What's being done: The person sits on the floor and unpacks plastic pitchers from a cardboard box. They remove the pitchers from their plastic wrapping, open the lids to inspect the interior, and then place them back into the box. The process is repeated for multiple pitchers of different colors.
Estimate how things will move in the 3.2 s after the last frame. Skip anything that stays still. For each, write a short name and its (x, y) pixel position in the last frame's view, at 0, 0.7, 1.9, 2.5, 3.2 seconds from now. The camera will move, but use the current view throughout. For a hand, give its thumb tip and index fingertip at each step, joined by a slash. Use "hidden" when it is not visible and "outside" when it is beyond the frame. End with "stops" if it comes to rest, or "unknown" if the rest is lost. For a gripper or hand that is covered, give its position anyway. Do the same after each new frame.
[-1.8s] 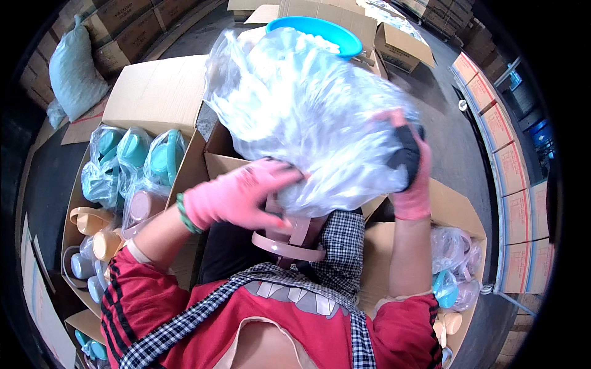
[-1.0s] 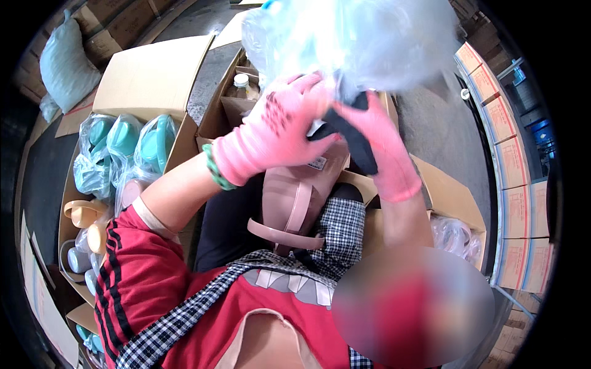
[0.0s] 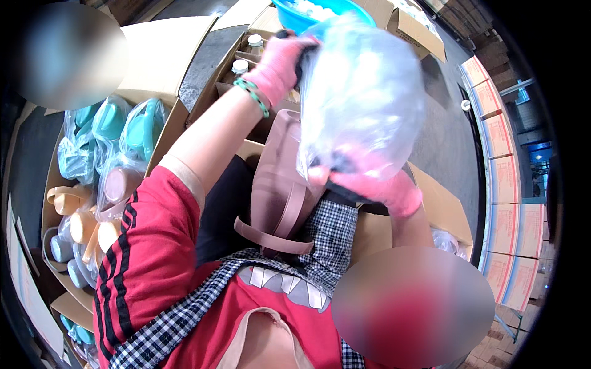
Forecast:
pink pitcher: (284, 184) (284, 184) (312, 145) (271, 217) (308, 178)
clear plastic bag: (360, 101) (323, 164) (386, 187) (284, 239) (297, 180)
left hand: (307, 39)/(306, 34) (247, 198)/(261, 189) (258, 220)/(251, 179) (284, 243)/(271, 152) (102, 166)/(105, 170)
right hand: (327, 159)/(323, 131) (328, 231)/(325, 215) (393, 157)/(404, 143) (335, 232)/(334, 199) (358, 178)/(370, 148)

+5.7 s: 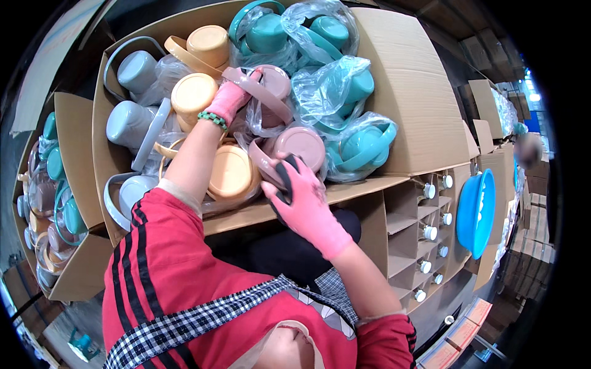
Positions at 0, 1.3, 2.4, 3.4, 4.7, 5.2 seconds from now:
pink pitcher: (266, 97) (275, 87) (277, 97) stops
clear plastic bag: (259, 115) (275, 87) hidden hidden hidden hidden
teal pitcher: (260, 39) (260, 39) (272, 36) (409, 312) (362, 349) (353, 340)
clear plastic bag: (264, 54) (264, 54) (273, 48) (391, 317) (363, 322) (347, 283)
teal cup lid: (268, 31) (268, 31) (274, 20) (454, 347) outside outside
pink pitcher: (294, 155) (309, 161) stops
left hand: (259, 83)/(251, 73) (250, 17)/(250, 26) (253, 32)/(244, 26) outside/(459, 352) (384, 324)/(400, 295) (374, 259)/(377, 253)
right hand: (272, 187)/(281, 166) (349, 276)/(353, 271) (382, 297)/(385, 299) (413, 302)/(423, 295) (406, 363)/(405, 350) (396, 349)/(398, 338)

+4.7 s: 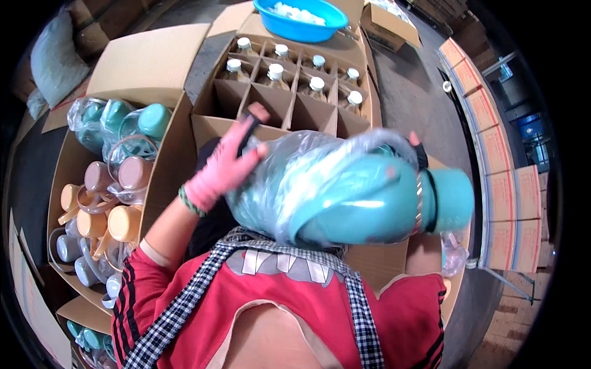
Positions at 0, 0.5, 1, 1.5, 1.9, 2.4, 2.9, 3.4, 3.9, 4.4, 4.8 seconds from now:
teal pitcher: (342, 194) (328, 195) (297, 180) (283, 205) (277, 194) (286, 187) (323, 111) (315, 105) (331, 106) (322, 111) (300, 115)
clear plastic bag: (286, 180) (274, 177) (277, 158) (252, 149) (251, 149) (234, 112) (150, 158) (175, 160) (189, 151) (189, 159) (189, 159)
teal cup lid: (449, 200) (391, 246) (391, 246) (391, 246) (391, 246) (391, 246) (391, 246) (391, 246) (391, 246) (259, 185) (275, 208)
teal round base cap: hidden hidden hidden hidden hidden hidden (328, 40) (339, 48) (351, 47) (340, 47) (363, 55)
left hand: (267, 156)/(267, 126) (242, 144)/(240, 139) (281, 93)/(286, 94) (263, 140)/(262, 136) (254, 142)/(258, 129) (213, 95)/(212, 96) (139, 208)/(143, 198) (125, 201)/(117, 181) (196, 215)/(193, 214) (264, 221)/(241, 175) (271, 197)/(270, 179)
right hand: (403, 138)/(378, 135) (362, 147)/(352, 140) (334, 153)/(338, 127) (309, 143)/(311, 139) (300, 118)/(308, 115) (353, 138)/(347, 102) (365, 88)/(374, 69) (354, 94)/(366, 83) (363, 100)/(381, 91) (364, 120)/(362, 116) (338, 163)/(341, 148)

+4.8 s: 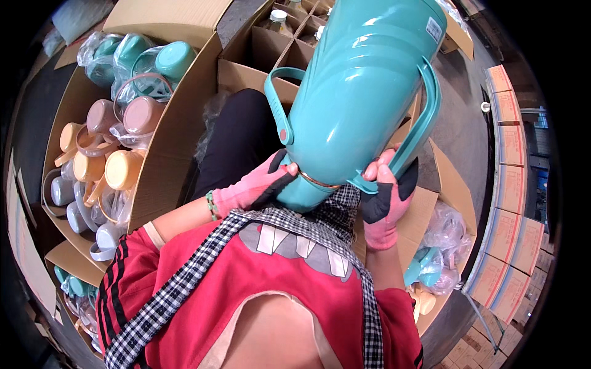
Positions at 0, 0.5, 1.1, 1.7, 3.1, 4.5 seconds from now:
teal pitcher: (360, 92) (396, 111) (393, 112) (381, 84) (317, 124) (313, 118)
teal cup lid: (303, 192) (297, 133) (301, 124) (290, 162) hidden hidden
teal round base cap: (446, 55) (478, 90) (480, 90) (451, 20) (346, 65) (332, 4)
left hand: (298, 174)/(299, 150) (264, 121)/(294, 126) (301, 153)/(282, 101) (244, 98)/(274, 108) (336, 57)/(323, 42) (330, 17)/(319, 6)
right hand: (387, 162)/(394, 145) (417, 161)/(426, 154) (420, 146)/(425, 141) (378, 163)/(382, 152) (379, 73)/(361, 70) (331, 30)/outside

